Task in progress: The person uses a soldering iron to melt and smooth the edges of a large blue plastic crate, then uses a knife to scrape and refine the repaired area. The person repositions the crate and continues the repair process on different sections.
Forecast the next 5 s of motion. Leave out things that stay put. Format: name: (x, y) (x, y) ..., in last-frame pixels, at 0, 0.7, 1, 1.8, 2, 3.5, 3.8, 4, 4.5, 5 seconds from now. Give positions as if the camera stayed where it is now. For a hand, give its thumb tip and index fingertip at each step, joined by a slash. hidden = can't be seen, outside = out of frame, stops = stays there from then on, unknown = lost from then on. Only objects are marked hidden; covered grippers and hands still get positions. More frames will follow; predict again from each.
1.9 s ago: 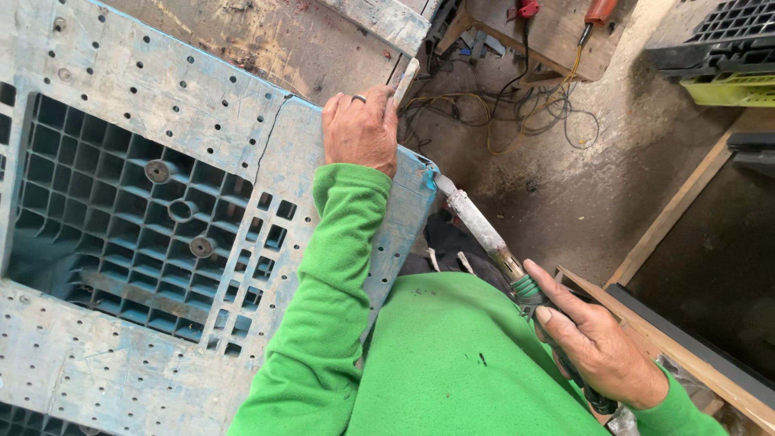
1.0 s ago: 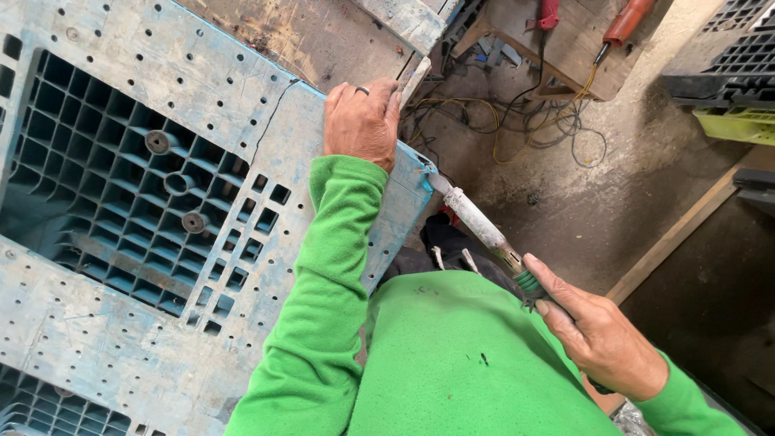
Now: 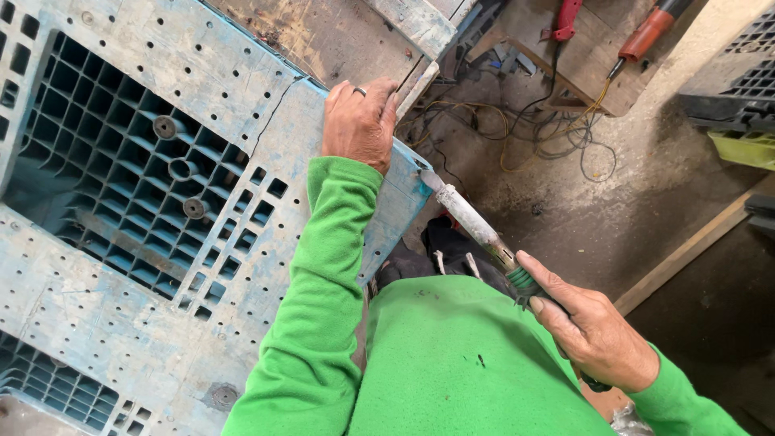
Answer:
soldering iron with green handle: (507, 263) (524, 263) (550, 223) (434, 9) outside outside stops
large knife with red handle: hidden hidden outside outside outside outside outside outside (448, 158) (447, 206)
left hand: (396, 100)/(393, 87) (400, 103)/(399, 85) (401, 120)/(401, 95) (359, 182)/(309, 159) (393, 150)/(355, 122) outside (425, 100)/(439, 103) (351, 142)/(369, 138) outside/(248, 7) (269, 8)/(258, 43)
right hand: (532, 305)/(521, 256) (560, 305)/(543, 255) (578, 271)/(573, 219) (484, 72)/(488, 8) outside outside outside outside (456, 181)/(460, 181) (445, 234)/(448, 234)

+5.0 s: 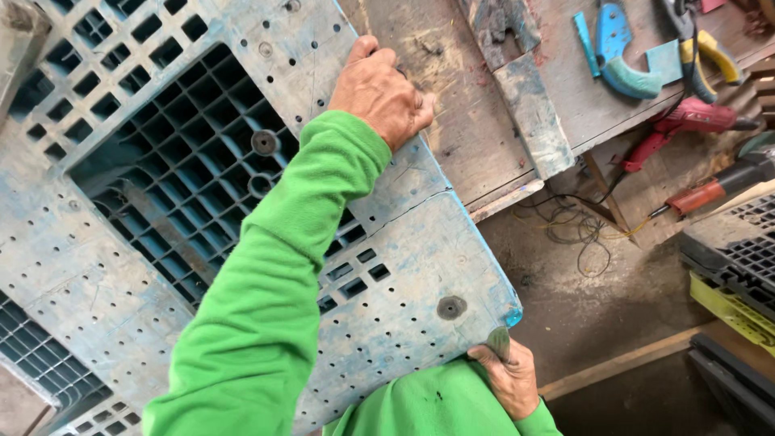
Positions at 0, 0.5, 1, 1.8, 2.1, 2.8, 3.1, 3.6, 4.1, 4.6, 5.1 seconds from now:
large knife with red handle: (500, 346) (497, 357) (499, 350) (548, 243) (472, 76) (425, 115) (425, 115) (425, 115) (425, 115) (447, 85) (483, 245)
large blue plastic pallet crate: (176, 230) (176, 230) (176, 230) (176, 230) (176, 230) (137, 250) (131, 251) (129, 256) (113, 195) stops
left hand: (432, 103)/(394, 118) (437, 109)/(397, 123) (438, 106)/(396, 123) (286, 83)/(303, 77) (286, 88)/(304, 79) (250, 99)/(278, 73) (249, 103)/(281, 80) (246, 101)/(273, 73) (257, 125)/(273, 95) (322, 196)/(299, 183) (327, 169)/(323, 147)
right hand: (474, 354)/(475, 353) (470, 355)/(469, 349) (470, 354)/(468, 347) (537, 257)/(531, 243) (479, 93)/(499, 30) (331, 89)/(332, 94) (333, 94)/(330, 91) (341, 85)/(345, 97) (415, 81)/(409, 71) (456, 98)/(451, 61) (482, 242)/(471, 232)

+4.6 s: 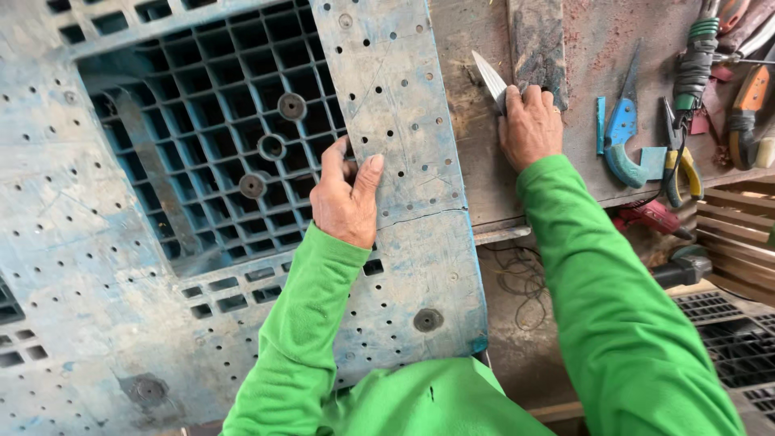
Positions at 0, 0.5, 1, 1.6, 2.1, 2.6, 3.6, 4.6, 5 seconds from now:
large knife with red handle: (506, 107) (548, 244) (466, 220) (461, 184) (398, 204) (394, 210) (399, 211) (389, 216) (371, 229)
left hand: (378, 160)/(352, 142) (386, 138)/(383, 118) (373, 100)/(387, 87) (368, 89)/(387, 79) (371, 85)/(388, 74) (371, 82)/(389, 70) stops
right hand: (503, 123)/(511, 89) (536, 244)/(524, 234) (455, 260)/(473, 258) (455, 229)/(462, 227) (421, 244)/(426, 235) (416, 248)/(420, 237) (418, 245)/(422, 238) (414, 258)/(417, 242) (396, 259)/(399, 246)

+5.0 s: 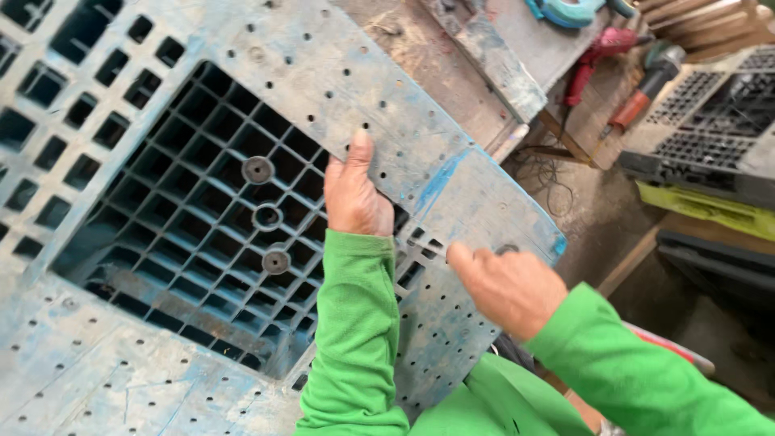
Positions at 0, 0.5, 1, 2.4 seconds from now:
large knife with red handle: (441, 253) (494, 158) (482, 166) (459, 189)
right hand: (478, 262)/(474, 250) (508, 189)/(522, 182) (499, 197)/(508, 190) (491, 221)/(495, 208)

